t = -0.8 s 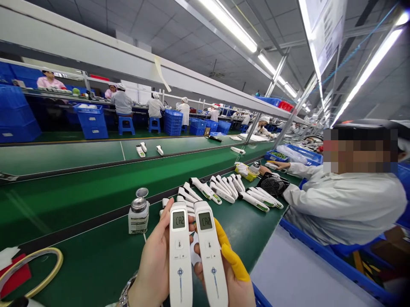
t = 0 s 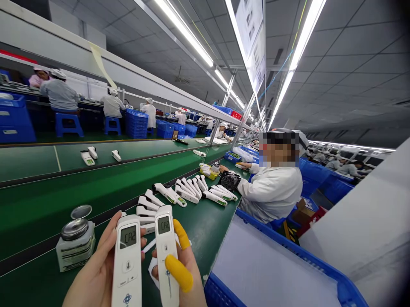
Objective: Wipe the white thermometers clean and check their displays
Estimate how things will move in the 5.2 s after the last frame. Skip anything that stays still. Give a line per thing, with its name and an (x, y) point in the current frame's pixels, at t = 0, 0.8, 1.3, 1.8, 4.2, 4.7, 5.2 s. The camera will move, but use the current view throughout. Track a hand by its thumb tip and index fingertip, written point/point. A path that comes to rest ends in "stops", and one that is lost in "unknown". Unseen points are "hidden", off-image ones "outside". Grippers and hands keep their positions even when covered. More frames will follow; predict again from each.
white infrared thermometer: (127, 266) (142, 266) (142, 271) (134, 274) (203, 249) (230, 252) (180, 250)
white infrared thermometer: (167, 258) (160, 259) (162, 262) (164, 257) (212, 248) (237, 246) (190, 248)
left hand: (123, 231)/(120, 215) (140, 237)/(135, 221) (145, 236)/(140, 223) (136, 232)/(141, 214) unknown
right hand: (171, 245)/(171, 227) (163, 254)/(165, 237) (156, 263)/(165, 231) (176, 244)/(169, 228) (204, 250)/(205, 233) (229, 244)/(240, 225) (184, 274)/(181, 242)

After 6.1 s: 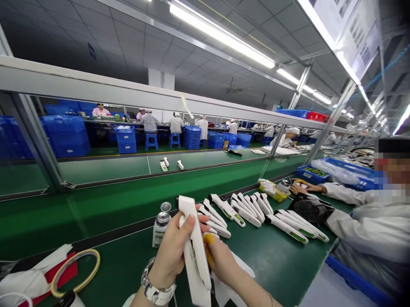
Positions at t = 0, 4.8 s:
white infrared thermometer: (193, 260) (228, 278)
white infrared thermometer: (198, 243) (245, 279)
left hand: (195, 210)/(196, 204) (238, 251)/(220, 231)

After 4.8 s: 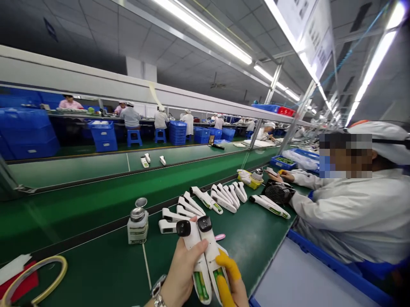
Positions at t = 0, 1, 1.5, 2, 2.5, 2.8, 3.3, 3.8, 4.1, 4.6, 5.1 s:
white infrared thermometer: (197, 260) (198, 265) (198, 269) (195, 269) (193, 260) (196, 264) (188, 259) (188, 261) (189, 261) (182, 262) (185, 266)
white infrared thermometer: (214, 258) (216, 265) (216, 269) (215, 270) (221, 263) (222, 267) (217, 281) (216, 283) (215, 282) (216, 276) (213, 278)
left hand: (206, 235)/(193, 219) (205, 244)/(196, 222) (206, 241)/(206, 229) (203, 240)/(205, 229) (188, 229)/(201, 229) (187, 228)/(200, 225) (204, 246)/(201, 229) (207, 250)/(205, 236) (205, 249)/(204, 236) (189, 225)/(192, 230) (199, 234)/(198, 231)

